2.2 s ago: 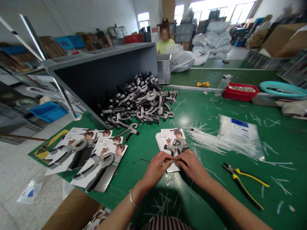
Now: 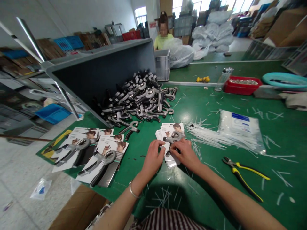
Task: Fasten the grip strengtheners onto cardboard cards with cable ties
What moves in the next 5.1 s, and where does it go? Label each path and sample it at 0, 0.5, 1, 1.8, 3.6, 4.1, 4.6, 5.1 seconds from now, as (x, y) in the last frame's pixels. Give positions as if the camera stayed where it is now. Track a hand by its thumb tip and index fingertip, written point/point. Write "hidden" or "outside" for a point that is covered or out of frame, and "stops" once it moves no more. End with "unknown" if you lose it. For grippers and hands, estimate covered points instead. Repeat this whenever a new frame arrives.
yellow and black cutting pliers: (240, 171) (240, 171) (239, 166) (185, 154) (211, 168) (213, 169) stops
gray and black grip strengthener: (173, 142) (171, 145) (173, 149) (170, 148) hidden (59, 145) stops
printed cardboard card: (172, 137) (172, 143) (172, 147) (170, 149) hidden (58, 146) stops
printed cardboard card: hidden hidden hidden hidden (175, 140) (175, 140) (167, 144) (167, 152)
white cable tie: hidden hidden hidden hidden hidden hidden (198, 135) (191, 146)
left hand: (166, 149)/(166, 147) (160, 153)/(158, 151) (169, 152)/(169, 148) (166, 152)/(164, 147) unknown
right hand: (171, 150)/(172, 151) (194, 161)/(194, 153) (239, 171)/(231, 171) (200, 158)/(186, 144) (213, 177)/(214, 164) (207, 143)/(208, 143) (203, 136)/(200, 137) (191, 138)/(191, 141)

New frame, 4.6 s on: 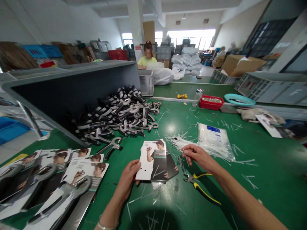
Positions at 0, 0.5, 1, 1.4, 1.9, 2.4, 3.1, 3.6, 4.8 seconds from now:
printed cardboard card: (153, 160) (153, 170) (145, 168) (147, 170) (149, 170) (149, 170) (148, 170) (147, 171) (162, 181)
white cable tie: (181, 149) (175, 162) (150, 160) (147, 164) (149, 166) (151, 165) (147, 165) (150, 167) hidden
left hand: (142, 163)/(143, 162) (142, 169)/(143, 164) (131, 163)/(137, 163) (142, 169)/(143, 165) (143, 184)/(149, 175) (145, 177)/(147, 177) (143, 173)/(141, 166) (143, 170)/(141, 162) (145, 168)/(146, 163)
right hand: (185, 151)/(183, 151) (175, 154)/(175, 156) (156, 158)/(157, 158) (149, 165)/(148, 166) (153, 166)/(151, 166) (153, 165)/(150, 165) (150, 168)/(146, 168) (153, 168)/(151, 170) (183, 156)/(184, 159)

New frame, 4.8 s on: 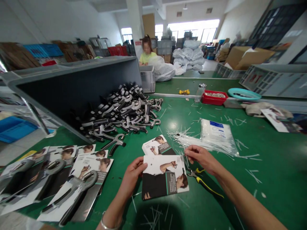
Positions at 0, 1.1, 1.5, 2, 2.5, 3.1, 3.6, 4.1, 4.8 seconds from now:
gray and black grip strengthener: (116, 142) (116, 142) (116, 142) (116, 142) (116, 142) (116, 142) (118, 143) (115, 140) (156, 157)
printed cardboard card: (165, 176) (163, 172) (162, 176) (167, 180) (164, 181) (155, 154) stops
white cable tie: (186, 158) (159, 147) (157, 152) (158, 154) (155, 167) (153, 167) (152, 167) (152, 167) hidden
left hand: (148, 163)/(149, 159) (151, 155)/(153, 154) (144, 178)/(150, 176) (149, 167)/(154, 165) (143, 163)/(148, 161) (149, 168)/(144, 167) (126, 144)/(120, 140) (125, 135)/(123, 136) (150, 149)/(151, 150)
right hand: (186, 151)/(186, 153) (158, 152)/(160, 151) (156, 156)/(158, 156) (157, 158)/(158, 157) (154, 170)/(155, 166) (165, 172)/(154, 179) unknown

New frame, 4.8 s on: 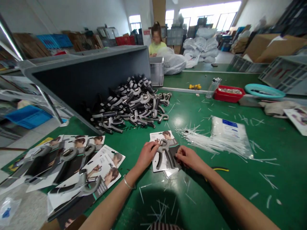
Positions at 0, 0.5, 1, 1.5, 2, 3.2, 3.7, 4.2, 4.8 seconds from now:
gray and black grip strengthener: (165, 152) (164, 153) (162, 152) (162, 152) (161, 152) (163, 145) (161, 150) (159, 152) (161, 148)
left hand: (158, 144)/(160, 145) (163, 145)/(164, 146) (163, 146)/(164, 146) (162, 146)/(163, 146) (162, 146)/(163, 145) (164, 148)/(164, 150) (158, 162)/(154, 160) (156, 162)/(159, 162) (159, 160)/(161, 160)
right hand: (175, 154)/(178, 154) (165, 150)/(165, 151) (165, 150)/(165, 153) (164, 150)/(164, 153) (163, 150)/(163, 153) (166, 145)/(164, 140) (165, 161)/(164, 162) (164, 160)/(163, 162) (165, 159)/(166, 160)

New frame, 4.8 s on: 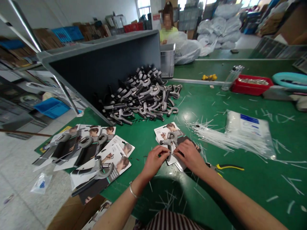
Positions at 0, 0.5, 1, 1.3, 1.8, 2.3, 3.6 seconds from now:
yellow and black cutting pliers: (222, 169) (222, 169) (222, 169) (222, 169) (219, 170) (218, 170) (179, 163)
gray and black grip strengthener: (171, 141) (171, 141) (171, 142) (171, 142) (168, 142) (178, 144) (162, 131)
printed cardboard card: (170, 141) (170, 141) (170, 142) (170, 142) (168, 143) (179, 147) (160, 132)
left hand: (169, 153)/(170, 154) (170, 154)/(171, 155) (170, 154)/(169, 158) (173, 159)/(171, 154) (157, 148)/(156, 146) (173, 147)/(169, 141) (162, 144)/(157, 137)
right hand: (174, 153)/(176, 154) (172, 153)/(175, 155) (171, 156)/(173, 158) (175, 155)/(175, 157) (207, 176)/(207, 156) (219, 176)/(208, 168) (180, 171)/(178, 153)

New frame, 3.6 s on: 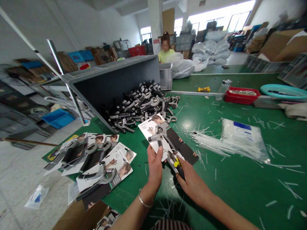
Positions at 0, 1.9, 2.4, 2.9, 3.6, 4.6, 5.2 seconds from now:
yellow and black cutting pliers: (177, 165) hidden hidden (223, 179) stops
gray and black grip strengthener: (161, 136) (97, 176) outside hidden hidden hidden hidden
printed cardboard card: (160, 137) (98, 178) outside hidden hidden hidden hidden
grip strengthener on a card: (87, 153) (87, 153) (45, 223) hidden hidden hidden hidden
grip strengthener on a card: (105, 149) (105, 149) (84, 197) hidden hidden hidden hidden
stack of printed cards: (184, 149) (184, 149) (184, 149) (184, 149) (174, 159) (186, 170) (185, 169)
printed cardboard card: hidden hidden hidden (168, 155) (174, 157) (187, 168) (184, 164)
white cable tie: hidden hidden hidden hidden hidden (213, 144) (184, 160)
left hand: (161, 147)/(157, 141) (77, 133)/(78, 138) unknown
right hand: (179, 173)/(177, 157) (113, 175)/(109, 147) outside/(71, 210) outside (187, 165)/(186, 156) (214, 142)/(214, 146) (190, 162)/(189, 170)

